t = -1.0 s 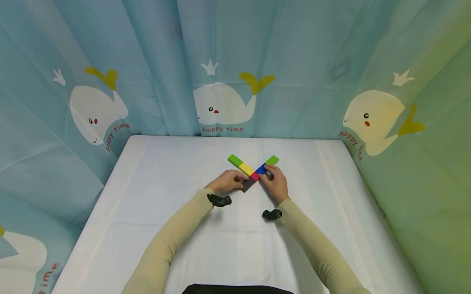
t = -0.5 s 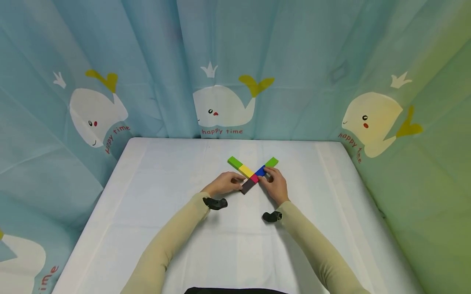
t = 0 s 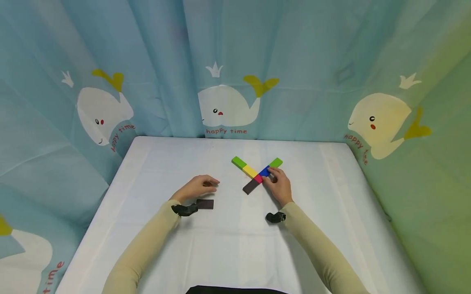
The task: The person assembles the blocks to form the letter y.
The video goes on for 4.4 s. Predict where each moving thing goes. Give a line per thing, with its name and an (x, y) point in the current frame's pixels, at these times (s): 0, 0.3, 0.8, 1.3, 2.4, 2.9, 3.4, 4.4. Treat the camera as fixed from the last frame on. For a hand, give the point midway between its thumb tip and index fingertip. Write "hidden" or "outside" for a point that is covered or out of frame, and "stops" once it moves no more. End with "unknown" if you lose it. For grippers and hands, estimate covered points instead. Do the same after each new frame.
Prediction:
dark brown rectangular block: (205, 204) (205, 204) (212, 210) (218, 211) (238, 204) (241, 198) stops
left hand: (227, 187) (214, 196) (218, 209) (227, 211) (247, 201) (250, 196) stops

